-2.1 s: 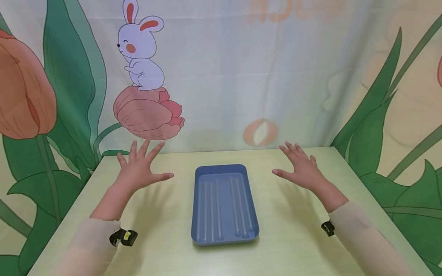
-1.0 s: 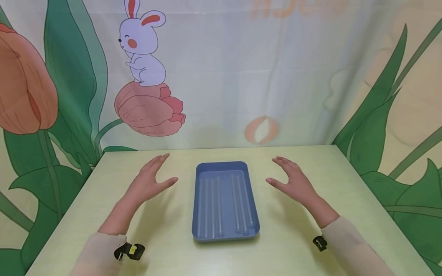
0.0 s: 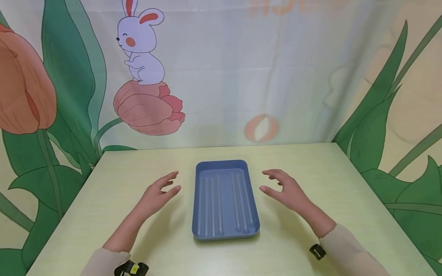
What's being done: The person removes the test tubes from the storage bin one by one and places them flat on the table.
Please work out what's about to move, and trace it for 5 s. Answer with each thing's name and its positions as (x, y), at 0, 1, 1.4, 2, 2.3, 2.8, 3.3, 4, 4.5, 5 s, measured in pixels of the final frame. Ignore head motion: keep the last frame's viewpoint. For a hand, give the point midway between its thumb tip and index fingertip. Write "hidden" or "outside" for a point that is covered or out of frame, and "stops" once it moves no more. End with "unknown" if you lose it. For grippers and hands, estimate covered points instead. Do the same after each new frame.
clear glass test tube: (235, 202) (235, 202) (235, 202) (235, 202) (235, 202) (235, 202) (235, 202) (232, 202) (226, 203) (225, 203)
left hand: (179, 174) (184, 183) (188, 189) (190, 193) (192, 194) stops
right hand: (253, 175) (246, 175) (241, 174) (236, 174) (234, 175) (230, 177) (228, 176) (225, 177) (221, 178) (218, 182)

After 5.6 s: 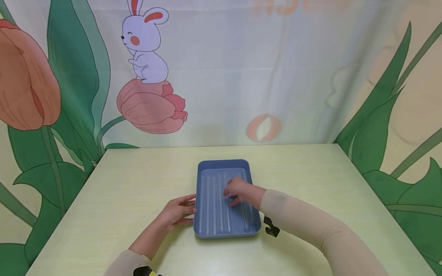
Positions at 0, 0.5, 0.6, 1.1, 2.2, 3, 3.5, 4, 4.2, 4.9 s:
clear glass test tube: (227, 202) (226, 203) (227, 202) (228, 197) (231, 183) (241, 178) (251, 178) (261, 179) (263, 181) (268, 188)
right hand: (221, 183) (220, 182) (221, 182) (222, 178) (224, 166) (232, 159) (241, 160) (250, 163) (253, 165) (256, 173)

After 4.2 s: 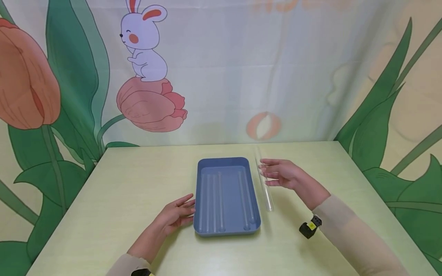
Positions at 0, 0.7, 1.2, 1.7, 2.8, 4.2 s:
clear glass test tube: (263, 179) (268, 186) (267, 189) (267, 191) (269, 197) (268, 197)
right hand: (252, 163) (256, 171) (256, 173) (255, 175) (256, 178) (257, 178)

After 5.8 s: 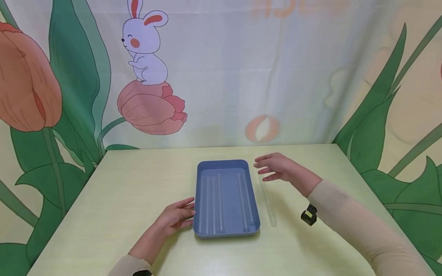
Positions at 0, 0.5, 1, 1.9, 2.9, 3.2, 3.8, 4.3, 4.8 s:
clear glass test tube: (242, 202) (242, 202) (242, 202) (241, 203) (234, 203) (231, 203) (227, 203) stops
right hand: (247, 160) (240, 166) (232, 173) (231, 177) (222, 187) stops

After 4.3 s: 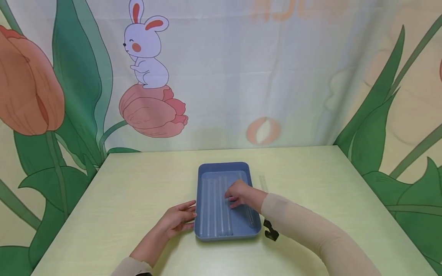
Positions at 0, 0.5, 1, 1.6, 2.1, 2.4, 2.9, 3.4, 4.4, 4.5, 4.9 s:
clear glass test tube: (227, 205) (228, 205) (228, 204) (229, 199) (229, 197) (230, 194) (236, 189) (245, 188) (268, 188) (271, 189) (276, 191)
right hand: (220, 189) (220, 188) (222, 188) (223, 182) (223, 179) (223, 176) (228, 172) (235, 171) (255, 171) (257, 171) (261, 176)

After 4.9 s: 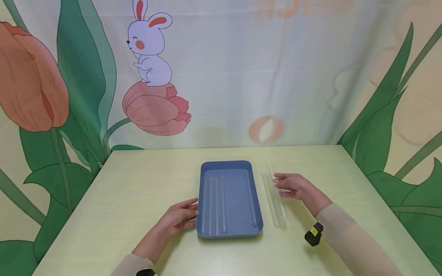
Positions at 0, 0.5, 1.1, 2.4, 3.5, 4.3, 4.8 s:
clear glass test tube: (278, 190) (280, 195) (279, 199) stops
right hand: (264, 174) (266, 179) (265, 181) (264, 182) (265, 169) (249, 163) (241, 166)

